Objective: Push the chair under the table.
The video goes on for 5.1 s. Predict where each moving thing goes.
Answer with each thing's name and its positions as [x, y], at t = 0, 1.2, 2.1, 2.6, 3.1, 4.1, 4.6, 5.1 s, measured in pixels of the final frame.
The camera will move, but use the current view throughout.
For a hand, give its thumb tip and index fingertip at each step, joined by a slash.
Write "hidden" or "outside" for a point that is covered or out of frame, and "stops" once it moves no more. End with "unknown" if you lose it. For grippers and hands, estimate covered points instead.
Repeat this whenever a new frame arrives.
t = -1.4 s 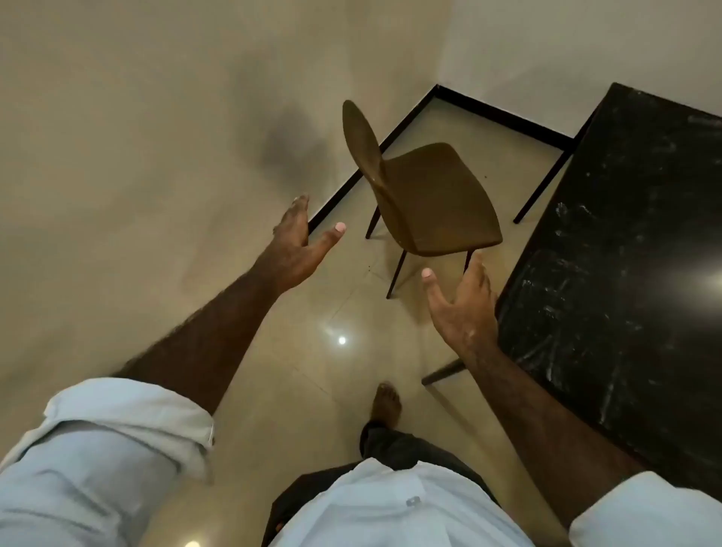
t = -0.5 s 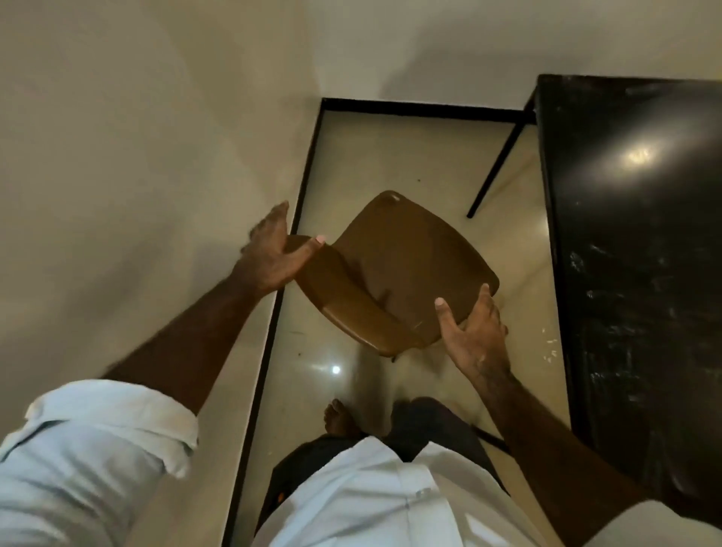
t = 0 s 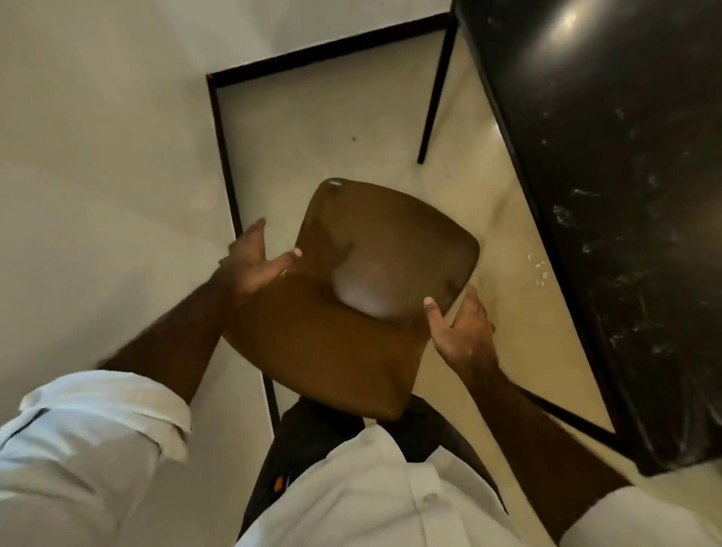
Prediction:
brown chair: [355, 295] [369, 279] [432, 241] [434, 243] [437, 246] [493, 208] [493, 208] hidden
left hand: [302, 249]/[269, 220] [317, 248]/[301, 250] [443, 158]/[430, 154] unknown
right hand: [426, 299]/[474, 285] [416, 323]/[420, 340] [481, 266]/[471, 282] unknown

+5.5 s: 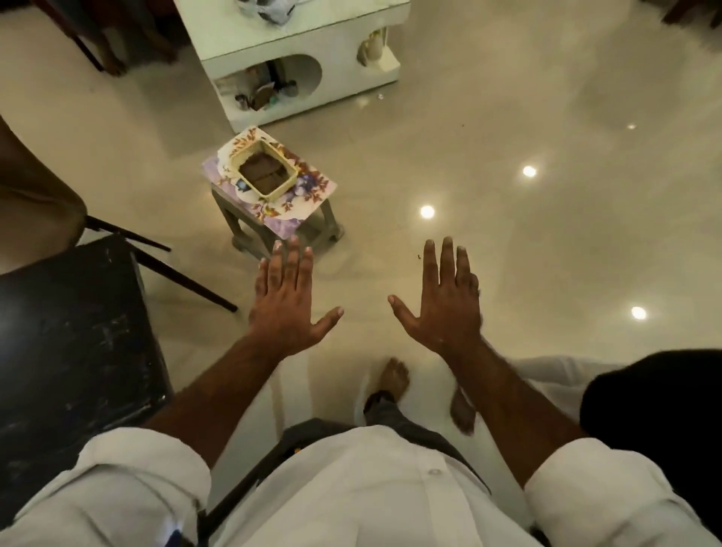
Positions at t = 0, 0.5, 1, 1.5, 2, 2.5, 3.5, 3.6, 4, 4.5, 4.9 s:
brown chair: [34, 209] [34, 209] [34, 209] [34, 209] [34, 209] [34, 209] [34, 209] [34, 209] [19, 190] [22, 189] outside
left hand: [342, 309]/[304, 249] [355, 151]/[312, 106] [309, 52]/[261, 29] [268, 16]/[215, 14] [162, 15]/[111, 27] [32, 7]/outside outside outside outside/[40, 175] [11, 161]/[33, 169] outside
right hand: [392, 298]/[434, 245] [385, 146]/[396, 103] [331, 36]/outside outside outside outside outside outside outside outside outside

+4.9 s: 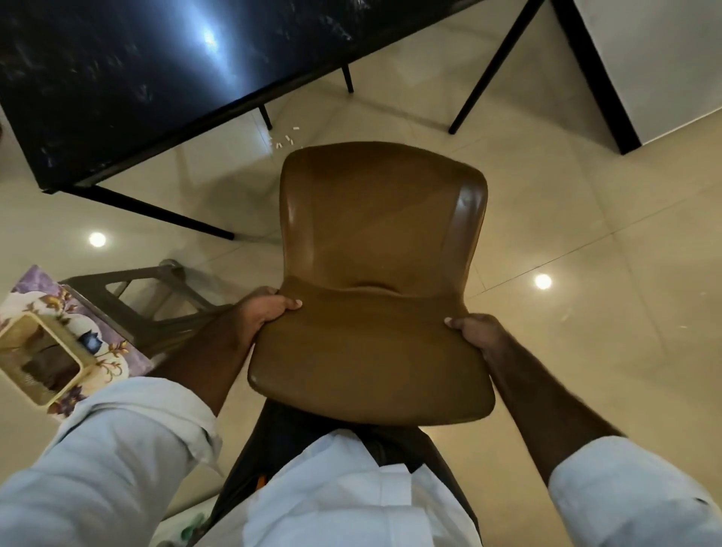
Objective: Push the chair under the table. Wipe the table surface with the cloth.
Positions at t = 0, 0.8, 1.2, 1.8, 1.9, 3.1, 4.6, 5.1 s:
brown chair: [375, 289] [382, 174] [383, 173] [381, 169] [381, 170] [361, 125] [254, 150] [254, 150]
left hand: [303, 305]/[296, 309] [313, 176]/[307, 187] [311, 167]/[304, 176] [310, 167]/[306, 179] [309, 169]/[305, 181] [350, 132]/[325, 151] outside outside
right hand: [442, 322]/[451, 330] [441, 117]/[455, 126] [435, 107]/[443, 113] [435, 93]/[441, 103] [434, 93]/[437, 106] [420, 93]/[437, 101] [15, 522]/outside outside

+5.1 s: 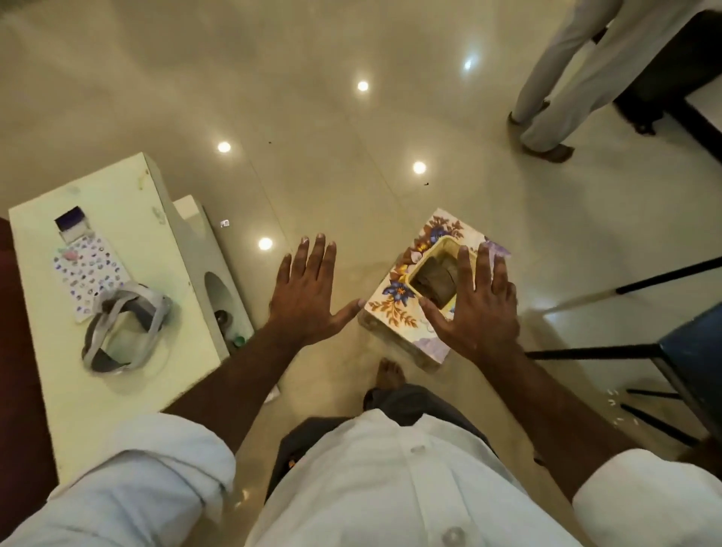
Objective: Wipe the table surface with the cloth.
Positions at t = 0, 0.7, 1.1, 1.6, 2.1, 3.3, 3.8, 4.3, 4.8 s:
brown cloth with red stripe: [435, 279] [435, 279] [435, 279] [435, 279] [435, 279] [435, 279] [435, 281] [435, 283] [536, 292]
left hand: [363, 297]/[329, 241] [351, 120]/[348, 82] [402, 63]/[414, 31] [543, 25]/[562, 15] [688, 65]/outside [601, 228]/[581, 282] [464, 283]/[436, 286] [451, 287]/[430, 293] [580, 287]/[555, 311]
right hand: [424, 299]/[469, 251] [396, 128]/[448, 115] [437, 78]/[489, 79] [555, 69]/[604, 86] [680, 102]/[711, 144] [570, 231]/[521, 234] [466, 270]/[435, 267] [449, 274]/[438, 271] [561, 270]/[544, 278]

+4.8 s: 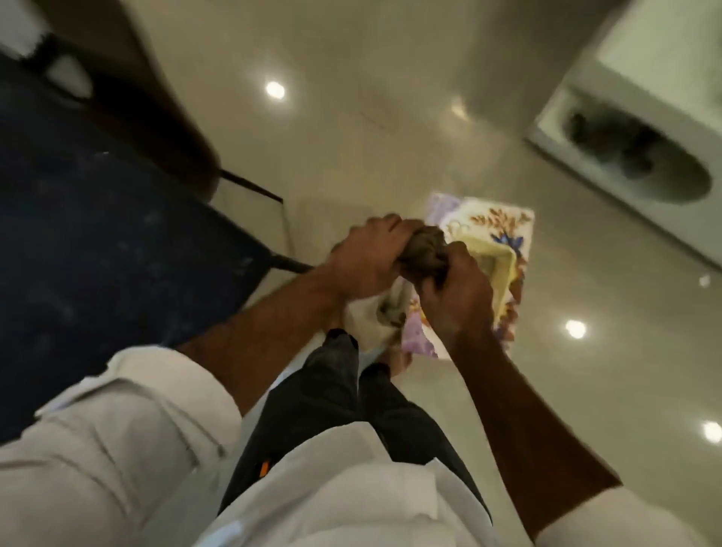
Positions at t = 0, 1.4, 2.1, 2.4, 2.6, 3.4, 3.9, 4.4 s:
brown cloth with red stripe: [424, 254] [223, 277] [221, 263] [161, 244] [174, 315] [182, 341] [123, 354] [116, 308]
left hand: [399, 260]/[416, 222] [131, 329]/[89, 309] [99, 353]/[52, 338] [97, 352]/[51, 338] [88, 357]/[50, 340] [57, 399]/[16, 381] [52, 405]/[15, 387] [38, 409]/[9, 388]
right hand: [426, 273]/[436, 259] [196, 313]/[180, 281] [187, 296]/[179, 256] [119, 276]/[115, 237] [142, 351]/[128, 316] [147, 380]/[136, 340] [85, 399]/[71, 361] [69, 348]/[68, 308]

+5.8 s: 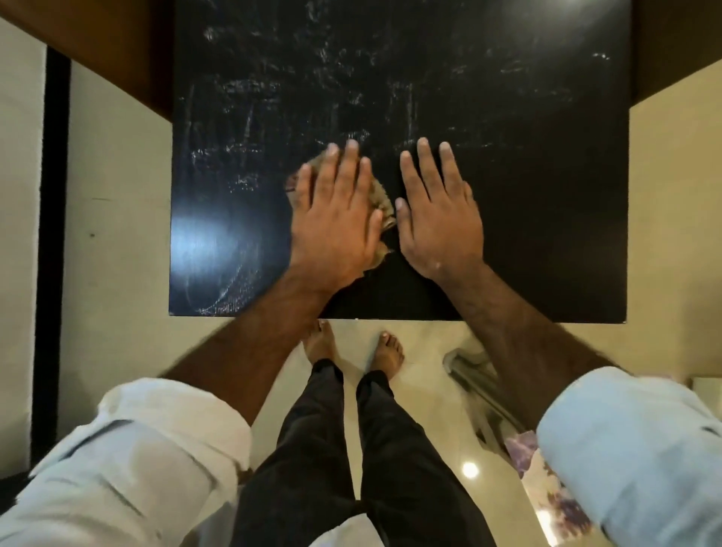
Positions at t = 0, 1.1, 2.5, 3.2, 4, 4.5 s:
brown cloth with red stripe: [344, 209] [245, 216] [264, 105] [325, 114] [384, 246] [369, 157]
left hand: [379, 206]/[358, 153] [267, 205]/[242, 151] [292, 97]/[271, 47] [353, 112]/[339, 60] [288, 116]/[280, 64] [290, 117]/[283, 68]
right hand: [401, 195]/[413, 147] [334, 206]/[351, 155] [345, 192]/[388, 146] [361, 179]/[422, 151] [332, 260]/[361, 211] [322, 161]/[353, 117]

